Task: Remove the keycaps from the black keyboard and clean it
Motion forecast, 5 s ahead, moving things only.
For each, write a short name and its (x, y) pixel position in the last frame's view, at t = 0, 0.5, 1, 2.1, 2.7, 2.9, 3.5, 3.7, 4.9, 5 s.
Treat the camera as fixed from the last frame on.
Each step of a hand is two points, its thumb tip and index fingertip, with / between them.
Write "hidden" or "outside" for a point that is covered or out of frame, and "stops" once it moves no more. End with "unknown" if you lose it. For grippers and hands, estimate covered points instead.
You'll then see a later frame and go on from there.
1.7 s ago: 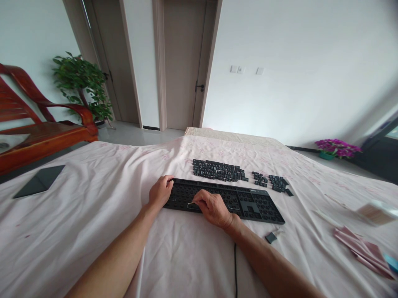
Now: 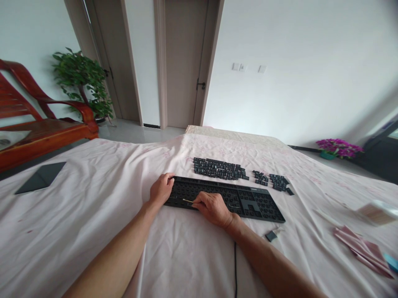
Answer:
cotton swab: (188, 200) (190, 201) (194, 201) (201, 198) (202, 201) (202, 200) (194, 200) (198, 200) stops
right hand: (194, 205)/(196, 205) (197, 204)/(201, 205) (201, 201)/(205, 205) (209, 201)/(207, 200) (211, 205)/(205, 205) (211, 206)/(205, 205) (202, 203)/(198, 204) (203, 200)/(200, 201) (202, 201)/(197, 201) (202, 202)/(197, 201)

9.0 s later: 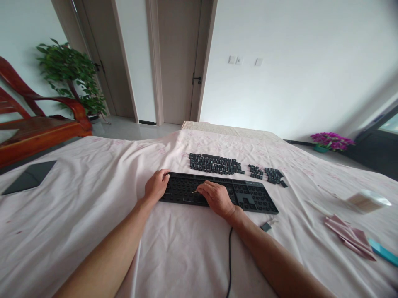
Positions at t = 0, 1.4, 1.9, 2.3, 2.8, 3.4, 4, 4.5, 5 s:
cotton swab: (196, 192) (219, 186) (209, 188) (213, 187) (228, 190) (220, 184) (231, 186) (231, 186) (216, 197)
right hand: (201, 190)/(198, 193) (221, 179)/(219, 184) (215, 184)/(212, 188) (219, 182)/(217, 188) (232, 182)/(234, 190) (225, 179)/(224, 185) (236, 180)/(236, 183) (235, 180)/(235, 184) (220, 190)/(221, 197)

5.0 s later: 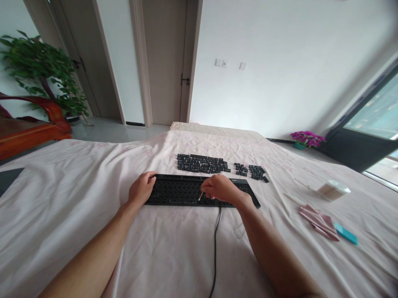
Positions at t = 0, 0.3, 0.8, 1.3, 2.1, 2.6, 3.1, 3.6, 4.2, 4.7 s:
cotton swab: (201, 195) (211, 195) (214, 195) (196, 191) (197, 195) (199, 196) (203, 199) (211, 199) (202, 191) (172, 198)
right hand: (205, 189)/(206, 195) (214, 187)/(214, 192) (216, 187)/(215, 192) (199, 186)/(198, 190) (200, 189)/(198, 195) (206, 189)/(205, 194) (207, 192)/(207, 199) (217, 191)/(216, 197) (207, 186)/(206, 192) (177, 197)/(173, 198)

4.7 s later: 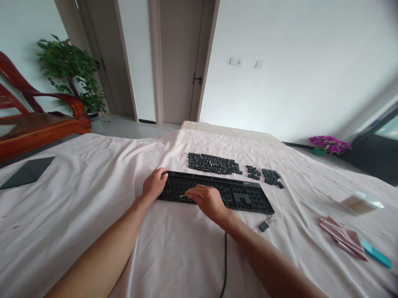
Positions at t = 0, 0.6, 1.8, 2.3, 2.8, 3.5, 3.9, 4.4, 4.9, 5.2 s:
cotton swab: (185, 195) (172, 194) (189, 195) (211, 195) (267, 186) hidden hidden hidden hidden hidden
black keyboard: (214, 192) (215, 192) (215, 192) (214, 192) (213, 193) (212, 193) (214, 191) (220, 192) (226, 194) (226, 194)
left hand: (166, 174)/(168, 170) (165, 174)/(168, 170) (166, 175)/(168, 170) (166, 175)/(168, 171) (166, 175)/(168, 171) (167, 175)/(168, 169) (170, 174)/(168, 167) (174, 178)/(171, 168) (182, 182)/(181, 171) (183, 183)/(183, 172)
right hand: (190, 195)/(185, 195) (179, 194)/(176, 194) (196, 191)/(194, 197) (218, 185)/(215, 195) (267, 186)/(262, 183) (272, 191)/(270, 198) (274, 189)/(269, 194) (280, 188)/(273, 197) (278, 192)/(274, 197) (279, 192)/(274, 196)

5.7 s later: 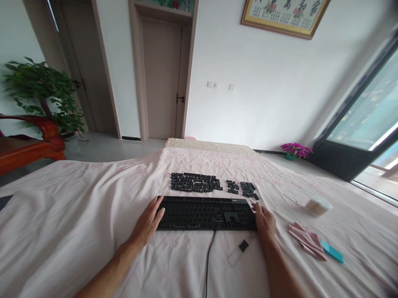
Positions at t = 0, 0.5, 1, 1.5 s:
pink cleaning cloth: (307, 240) (307, 240) (298, 233) (245, 214)
right hand: (257, 203)/(253, 205) (284, 218)/(280, 211) (296, 231)/(299, 237) (248, 206)/(249, 211)

